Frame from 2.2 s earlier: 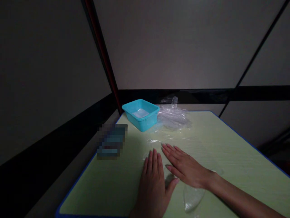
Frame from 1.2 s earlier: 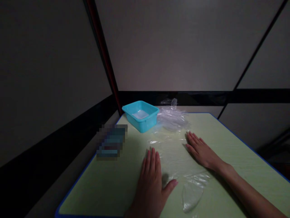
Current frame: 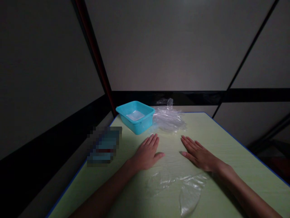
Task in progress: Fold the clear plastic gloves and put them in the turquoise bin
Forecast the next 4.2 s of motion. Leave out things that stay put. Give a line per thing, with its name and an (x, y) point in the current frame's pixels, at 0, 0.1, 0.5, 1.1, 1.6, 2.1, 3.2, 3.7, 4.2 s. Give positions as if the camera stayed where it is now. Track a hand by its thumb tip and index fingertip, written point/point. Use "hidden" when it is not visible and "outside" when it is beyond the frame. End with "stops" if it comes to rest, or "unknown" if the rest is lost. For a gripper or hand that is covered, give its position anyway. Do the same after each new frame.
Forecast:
right hand: (182, 154)/(181, 139) (185, 153)/(184, 138) (190, 151)/(188, 138) stops

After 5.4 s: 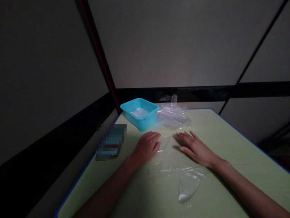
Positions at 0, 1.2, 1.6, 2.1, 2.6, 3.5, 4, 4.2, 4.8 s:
left hand: (160, 143)/(163, 137) (173, 156)/(171, 139) (173, 157)/(170, 139) (173, 156)/(170, 139) (167, 150)/(160, 134) (167, 154)/(160, 136) (173, 159)/(163, 139) stops
right hand: (179, 150)/(175, 137) (174, 153)/(170, 136) (175, 153)/(171, 136) (186, 147)/(184, 132) (186, 146)/(185, 130) (187, 147)/(186, 131) (175, 160)/(172, 140) (178, 159)/(175, 140) (188, 156)/(186, 138)

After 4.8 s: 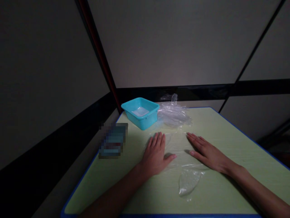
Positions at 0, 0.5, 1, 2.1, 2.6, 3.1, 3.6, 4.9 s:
left hand: (175, 157)/(165, 137) (172, 156)/(160, 135) (170, 155)/(159, 134) (189, 176)/(183, 147) (199, 205)/(198, 169) (200, 216)/(203, 175) outside/(201, 175) (180, 171)/(182, 175)

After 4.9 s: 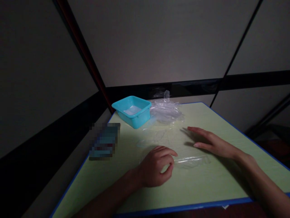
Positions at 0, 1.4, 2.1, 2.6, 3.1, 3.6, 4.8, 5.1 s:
left hand: (172, 166)/(174, 170) (163, 145)/(165, 147) stops
right hand: (195, 146)/(188, 129) (200, 152)/(188, 136) (204, 150)/(190, 134) (206, 157)/(190, 135) (209, 155)/(193, 138) (208, 157)/(193, 141) (211, 157)/(197, 148) (212, 156)/(196, 146)

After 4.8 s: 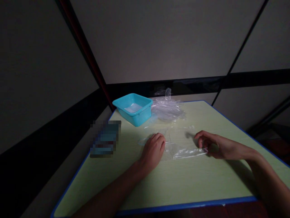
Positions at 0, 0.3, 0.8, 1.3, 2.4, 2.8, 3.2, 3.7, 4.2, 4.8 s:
clear plastic glove: (174, 144) (175, 143) (175, 143) (175, 144) (173, 143) (173, 143) (174, 142) (175, 143) (173, 145) (173, 157)
left hand: (164, 143)/(166, 145) (164, 143)/(167, 145) (164, 143)/(167, 145) (172, 154)/(176, 144) unknown
right hand: (213, 155)/(199, 146) (214, 155)/(198, 144) (213, 154)/(197, 139) (199, 155)/(191, 143) (189, 183)/(186, 152) (207, 177)/(207, 151) (209, 173)/(208, 149) (208, 174)/(207, 150) (203, 170)/(198, 146) outside/(181, 189)

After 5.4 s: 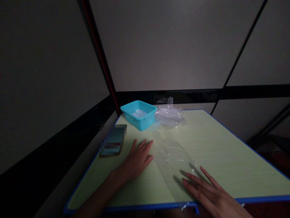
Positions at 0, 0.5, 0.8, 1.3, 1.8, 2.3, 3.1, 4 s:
left hand: (152, 157)/(154, 143) (155, 152)/(154, 136) (161, 170)/(155, 144) (161, 171)/(157, 145) (162, 177)/(157, 147) (163, 178)/(157, 145) (171, 181)/(171, 150) (156, 132)/(172, 138)
right hand: (197, 217)/(182, 184) (187, 185)/(175, 162) (179, 141)/(173, 135) (178, 152)/(172, 136) (181, 168)/(172, 138) unknown

